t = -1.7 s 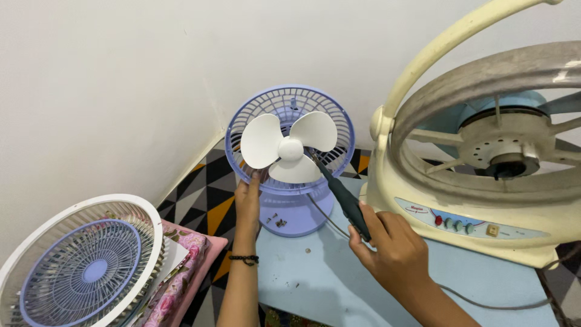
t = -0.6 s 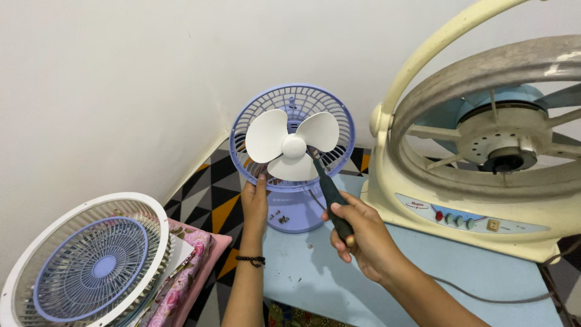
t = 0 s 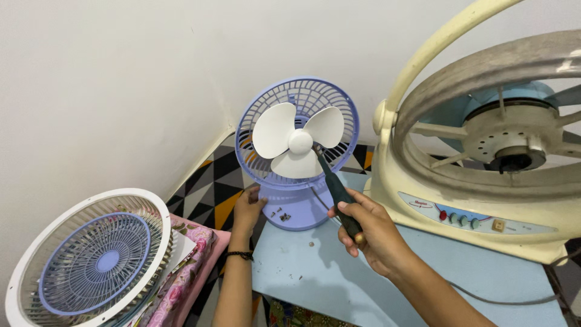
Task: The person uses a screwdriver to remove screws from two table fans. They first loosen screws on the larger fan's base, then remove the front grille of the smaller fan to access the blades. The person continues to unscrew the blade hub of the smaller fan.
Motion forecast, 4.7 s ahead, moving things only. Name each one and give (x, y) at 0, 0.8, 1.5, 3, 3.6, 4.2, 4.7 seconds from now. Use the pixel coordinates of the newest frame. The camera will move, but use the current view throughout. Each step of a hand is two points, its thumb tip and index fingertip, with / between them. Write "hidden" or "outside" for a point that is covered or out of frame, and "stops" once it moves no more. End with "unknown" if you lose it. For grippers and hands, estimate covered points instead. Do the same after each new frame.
dark green screwdriver: (338, 192) (352, 185) (355, 175) (359, 167) (364, 171) (364, 174) (362, 168)
small purple table fan with white blades: (297, 153) (304, 155) (307, 151) stops
left hand: (266, 199)/(261, 189) (264, 192)/(241, 178) (307, 173)/(295, 155) (346, 163)/(353, 149) (348, 160)/(350, 151) (345, 159)/(350, 148) (346, 158)/(350, 146)
right hand: (344, 204)/(336, 195) (353, 203)/(353, 177) (358, 196)/(355, 179) (361, 185)/(360, 160) (361, 177)/(370, 190) (363, 181)/(363, 180) (367, 176)/(363, 178)

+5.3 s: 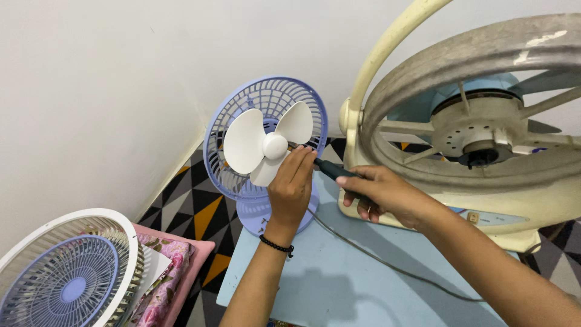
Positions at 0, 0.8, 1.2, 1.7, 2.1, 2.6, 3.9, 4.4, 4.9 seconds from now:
right hand: (341, 182)/(344, 193) (339, 186)/(340, 169) (340, 187)/(337, 163) (341, 187)/(343, 172) (337, 187)/(340, 180) (334, 190)/(337, 162) (341, 185)/(333, 175) (334, 196)/(331, 167) (340, 191)/(328, 162)

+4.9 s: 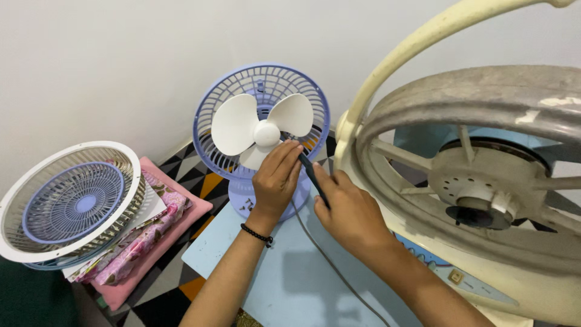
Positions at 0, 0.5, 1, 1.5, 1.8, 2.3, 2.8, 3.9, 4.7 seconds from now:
dark green screwdriver: (310, 171) (316, 178) (310, 166) (314, 165) (312, 165) (300, 163) (314, 174) (297, 169) (295, 161)
left hand: (300, 159)/(300, 146) (298, 156)/(299, 143) (271, 143)/(264, 127) (265, 147)/(260, 125) (266, 148)/(262, 125) (266, 147)/(265, 125) (263, 148)/(261, 126) (227, 150)/(182, 121) (232, 150)/(189, 121)
right hand: (318, 199)/(317, 166) (316, 193)/(311, 175) (319, 200)/(324, 166) (321, 191)/(335, 174) (316, 183)/(326, 172) (303, 194)/(311, 168) (313, 187)/(314, 184) (295, 186)/(308, 166) (303, 186)/(313, 177)

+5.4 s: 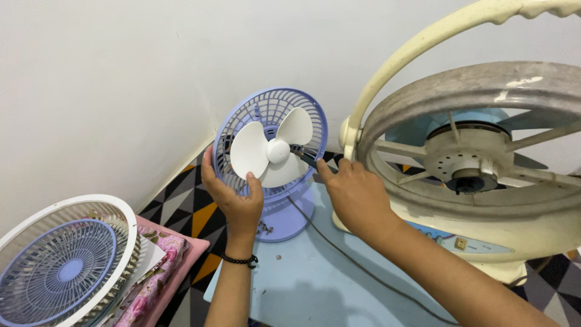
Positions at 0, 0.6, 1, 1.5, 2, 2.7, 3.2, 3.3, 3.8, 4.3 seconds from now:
dark green screwdriver: (310, 162) (318, 167) (316, 168) (322, 174) (320, 167) (332, 174) (340, 176) (339, 176) (338, 177) (337, 183)
left hand: (248, 174)/(207, 152) (248, 178)/(232, 149) (255, 175)/(233, 151) (257, 175)/(239, 152) (275, 178)/(274, 158) (313, 167)/(319, 156) (316, 164)/(316, 153) (314, 165)/(316, 152) (315, 169)/(316, 158) (314, 169)/(315, 159)
right hand: (341, 184)/(322, 159) (329, 185)/(339, 179) (333, 182)/(336, 179) (330, 190)/(337, 181) (337, 185)/(341, 179) (331, 189)/(349, 174) (346, 192)/(360, 173) (345, 196)/(358, 173) (345, 194)/(357, 171) (345, 203)/(358, 183)

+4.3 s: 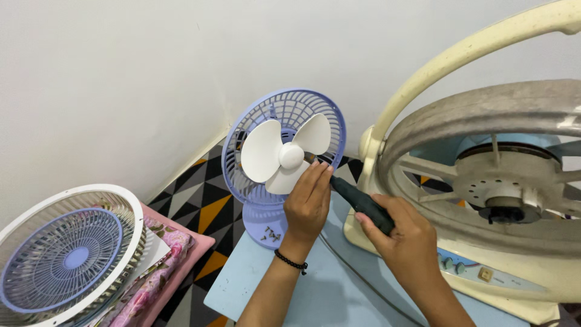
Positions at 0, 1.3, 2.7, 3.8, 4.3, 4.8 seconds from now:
dark green screwdriver: (352, 194) (356, 188) (364, 187) (342, 191) stops
left hand: (328, 177)/(330, 167) (331, 176)/(336, 162) (338, 174)/(341, 163) (259, 170)/(239, 140) (260, 170)/(242, 141) (264, 172)/(247, 143)
right hand: (359, 217)/(374, 196) (370, 217)/(376, 194) (374, 207)/(392, 184) (353, 226)/(360, 199) (354, 226)/(360, 200) (356, 222)/(364, 192)

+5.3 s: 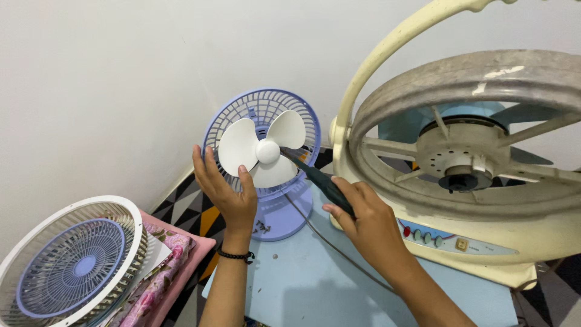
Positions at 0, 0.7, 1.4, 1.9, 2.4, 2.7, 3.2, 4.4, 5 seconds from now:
dark green screwdriver: (320, 181) (318, 181) (334, 177) (323, 180) (329, 184) (328, 181) (340, 175) (333, 188) (331, 189)
left hand: (242, 169)/(209, 148) (243, 170)/(210, 151) (281, 192)/(269, 176) (312, 180)/(311, 163) (314, 173)/(314, 165) (313, 171)/(313, 158) (317, 173)/(311, 162) (310, 172)/(308, 160) (308, 174)/(315, 162)
right hand: (328, 207)/(336, 179) (328, 208)/(333, 182) (357, 175)/(350, 188) (338, 203)/(344, 187) (338, 203)/(348, 194) (356, 211)/(352, 185) (370, 178)/(365, 196) (346, 207)/(353, 207) (348, 198)/(347, 206)

